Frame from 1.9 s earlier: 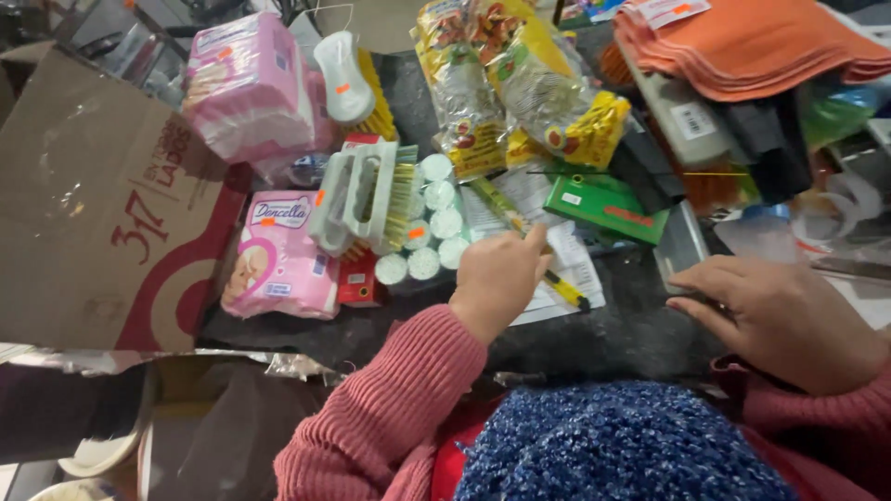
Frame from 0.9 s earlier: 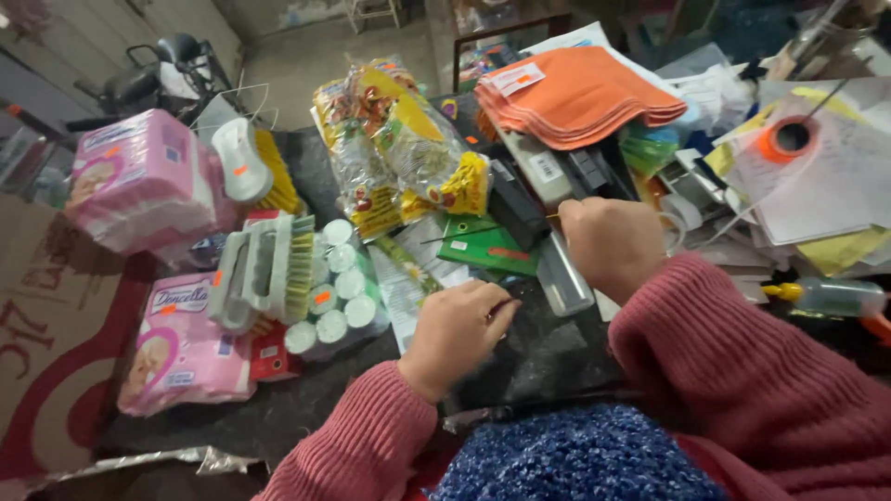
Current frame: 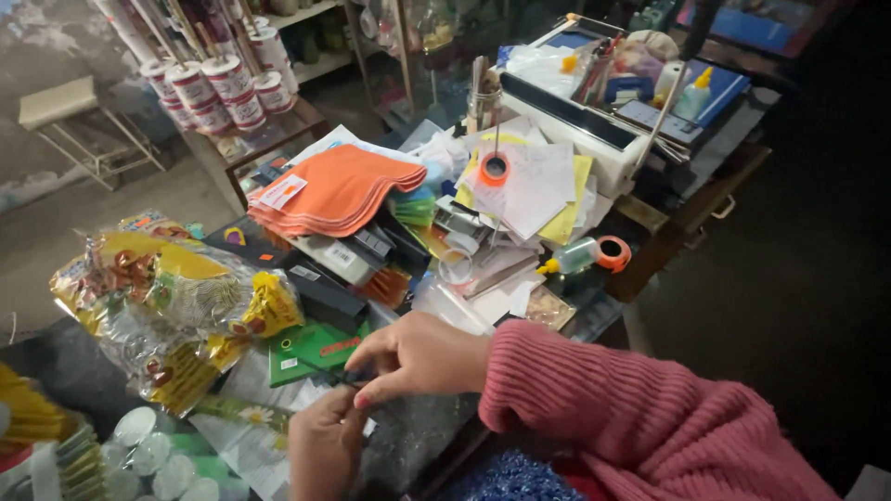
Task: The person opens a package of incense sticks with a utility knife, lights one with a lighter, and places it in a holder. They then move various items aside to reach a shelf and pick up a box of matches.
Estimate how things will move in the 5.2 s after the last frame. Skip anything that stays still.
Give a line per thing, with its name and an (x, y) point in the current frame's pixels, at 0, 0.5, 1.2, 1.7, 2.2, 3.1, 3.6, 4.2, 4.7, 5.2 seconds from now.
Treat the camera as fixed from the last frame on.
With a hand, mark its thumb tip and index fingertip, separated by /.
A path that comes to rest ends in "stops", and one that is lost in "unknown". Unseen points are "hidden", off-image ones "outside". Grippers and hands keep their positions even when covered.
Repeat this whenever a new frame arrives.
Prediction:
thin dark incense stick: (348, 383) (380, 387) outside outside (317, 408) (287, 412) (302, 409) (307, 401) (307, 401) (308, 391)
metal spike with papers and orange label roll: (501, 181) (501, 181) (501, 181) (501, 181) (501, 181) (577, 110) (593, 109) (530, 146) (501, 180) (497, 185)
left hand: (368, 398)/(367, 412) (388, 414)/(379, 411) outside outside (321, 458)/(308, 468) (334, 441)/(322, 458) (344, 435)/(332, 448) (346, 431)/(335, 444) (339, 436)/(326, 442) (340, 434)/(329, 440)
right hand: (370, 400)/(362, 367) (375, 336)/(376, 328) outside/(367, 494) outside (572, 192)/(576, 179) (578, 63)/(574, 77) (599, 57)/(593, 74) (521, 101)/(518, 115) (485, 136)/(489, 150) (494, 147)/(491, 121)

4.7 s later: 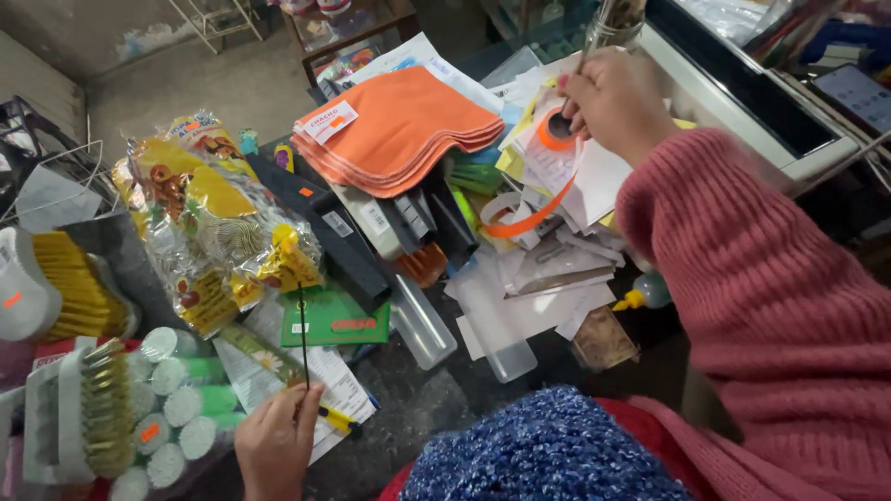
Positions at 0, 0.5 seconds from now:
right hand: (561, 77)/(564, 98) (565, 102)/(573, 58)

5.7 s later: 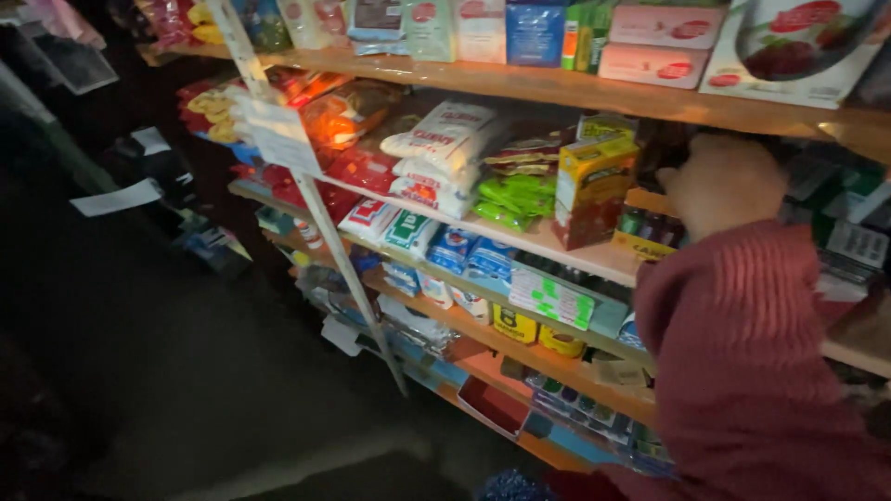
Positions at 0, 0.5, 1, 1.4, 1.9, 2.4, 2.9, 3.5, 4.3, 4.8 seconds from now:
lighter with green sticker: hidden (710, 138) (499, 299) outside outside outside outside outside outside outside
right hand: (661, 174)/(698, 162) (699, 153)/(720, 130) (501, 312)/(484, 298) outside outside outside outside outside outside outside

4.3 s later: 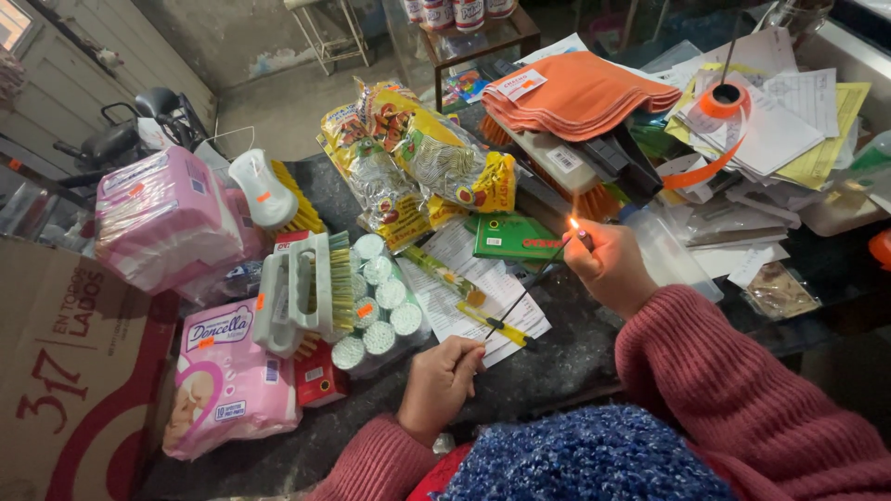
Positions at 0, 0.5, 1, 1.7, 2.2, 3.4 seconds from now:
thin dark incense stick: (529, 285) (529, 283) (528, 279) (524, 281) (522, 281) (481, 260)
lighter with green sticker: (585, 241) (581, 241) (601, 221) (784, 228) (730, 266) (802, 322)
left hand: (480, 353)/(482, 354) (479, 353)/(482, 352) (479, 351)/(481, 351) (476, 352)/(477, 350) (475, 351)/(477, 347) (457, 337)/(462, 337)
right hand: (571, 239)/(570, 250) (559, 241)/(574, 255) (590, 230)/(587, 229) (760, 214)/(785, 224) (719, 268)/(738, 254) (801, 323)/(833, 290)

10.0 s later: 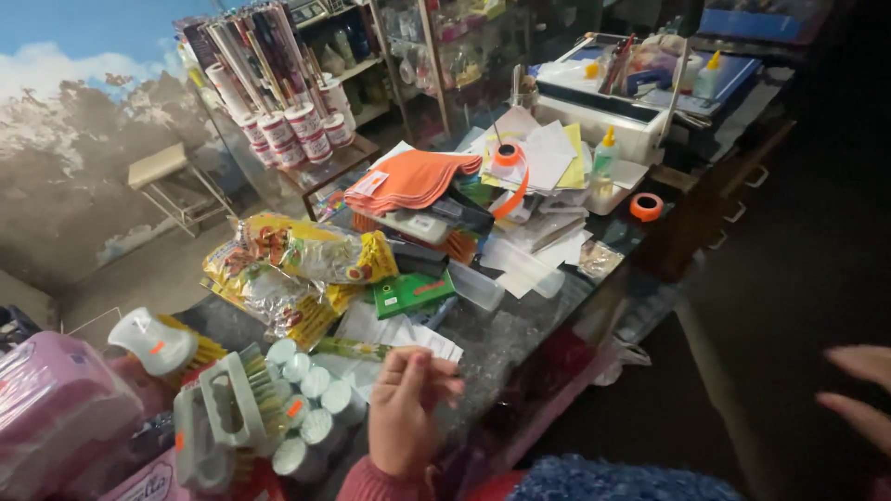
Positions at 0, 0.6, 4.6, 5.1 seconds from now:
thin dark incense stick: (434, 320) (467, 290) (620, 88) (619, 90)
left hand: (424, 362)/(437, 360) (473, 353)/(478, 357) unknown
right hand: (827, 391)/(835, 358) (498, 328)/(482, 319) (627, 105)/(629, 111) (631, 109)/(631, 113)

